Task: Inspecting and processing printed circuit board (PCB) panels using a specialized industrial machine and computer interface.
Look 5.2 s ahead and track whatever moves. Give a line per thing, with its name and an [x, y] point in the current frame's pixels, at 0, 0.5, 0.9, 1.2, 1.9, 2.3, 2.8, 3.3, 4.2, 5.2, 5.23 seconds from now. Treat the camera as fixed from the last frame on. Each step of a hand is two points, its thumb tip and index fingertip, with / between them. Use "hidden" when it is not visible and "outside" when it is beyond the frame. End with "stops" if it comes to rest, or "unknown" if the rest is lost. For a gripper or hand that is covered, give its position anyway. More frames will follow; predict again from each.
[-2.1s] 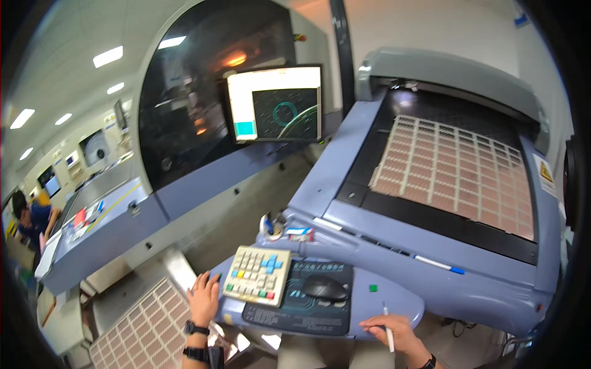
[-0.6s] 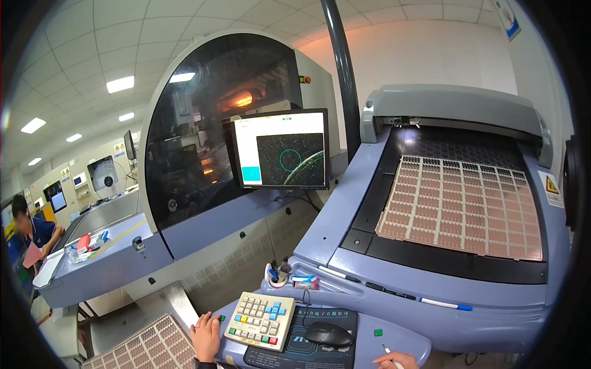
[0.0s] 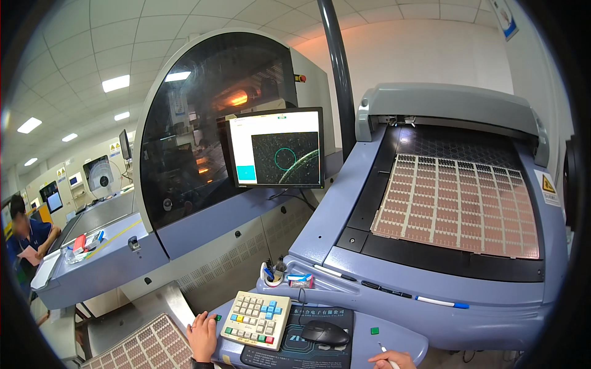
white pen-style craft knife: [390, 359] [389, 359] [387, 360] [388, 360] [386, 366] [379, 366] [385, 367] [393, 365] [385, 367] stops
right hand: [377, 363]/[369, 362] [376, 362]/[369, 360] [375, 363]/[368, 361] [374, 363]/[367, 361] [369, 363]/[364, 360] [364, 366]/[359, 362] [364, 368]/[359, 358] [387, 368]/[366, 360] [369, 368]/[366, 362] stops

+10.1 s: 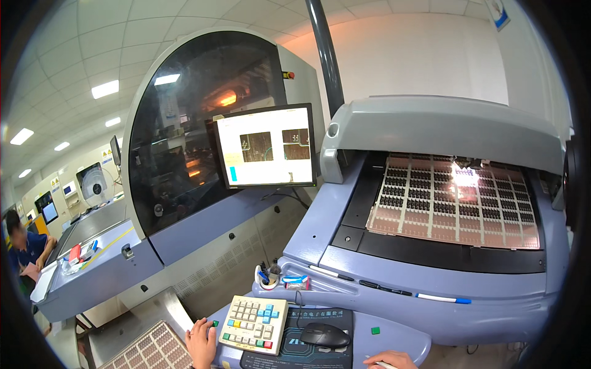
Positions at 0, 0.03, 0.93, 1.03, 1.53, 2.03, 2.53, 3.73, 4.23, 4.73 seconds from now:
white pen-style craft knife: [384, 364] [384, 365] [393, 365] [395, 366] [438, 339] [469, 253] [472, 244] hidden hidden hidden
copper PCB panel: [454, 196] [454, 196] [454, 196] [454, 196] [454, 196] [454, 195] [468, 195] hidden hidden hidden
left hand: [213, 330]/[210, 324] [213, 330]/[209, 323] [206, 328]/[203, 321] [206, 326]/[202, 319] [258, 335]/[276, 330] [315, 344]/[331, 350] [326, 307]/[344, 311] outside outside outside
right hand: [370, 368]/[369, 362] [370, 368]/[369, 362] [372, 366]/[370, 363] [373, 365]/[370, 362] [421, 333]/[419, 329] [465, 251]/[467, 242] [478, 235]/[479, 231] unknown

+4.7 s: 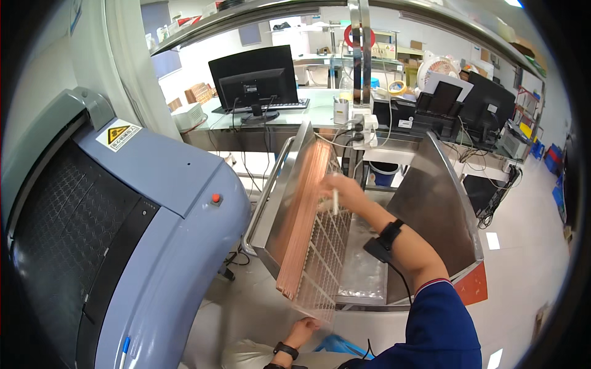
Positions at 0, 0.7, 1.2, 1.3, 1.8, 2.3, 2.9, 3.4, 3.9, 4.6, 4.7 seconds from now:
white pen-style craft knife: [335, 200] [284, 360] outside outside hidden hidden hidden hidden [86, 359] [149, 166] [142, 172]
copper PCB panel: [323, 254] [319, 218] stops
left hand: [317, 324]/[314, 322] outside/[266, 366] unknown
right hand: [321, 201]/[324, 194] outside/[264, 366] outside unknown

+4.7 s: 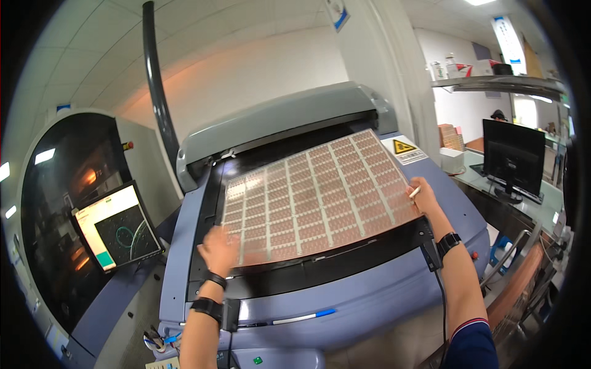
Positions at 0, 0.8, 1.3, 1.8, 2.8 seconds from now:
white pen-style craft knife: [415, 192] [389, 214] [379, 222] [384, 221] outside
copper PCB panel: [309, 197] [286, 215] [294, 216] [288, 216] [260, 231]
left hand: [233, 244]/[224, 236] [264, 272]/[249, 259] [256, 278]/[242, 264] [245, 311]/[241, 293] outside
right hand: [408, 187]/[411, 186] [380, 215]/[382, 201] [374, 223]/[377, 210] [380, 219]/[380, 212] outside

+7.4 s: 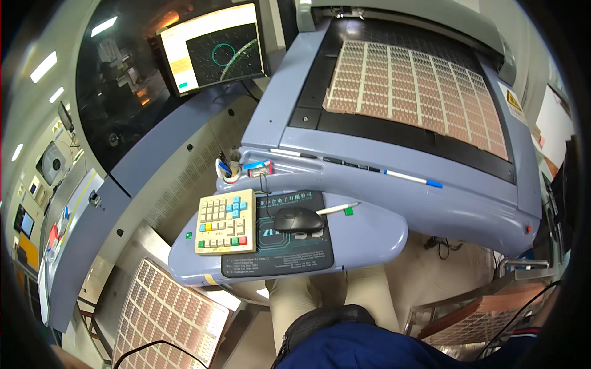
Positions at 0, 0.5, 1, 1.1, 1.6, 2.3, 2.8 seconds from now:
white pen-style craft knife: [336, 208] [336, 208] [336, 208] [336, 208] [327, 214] [358, 243] [355, 252]

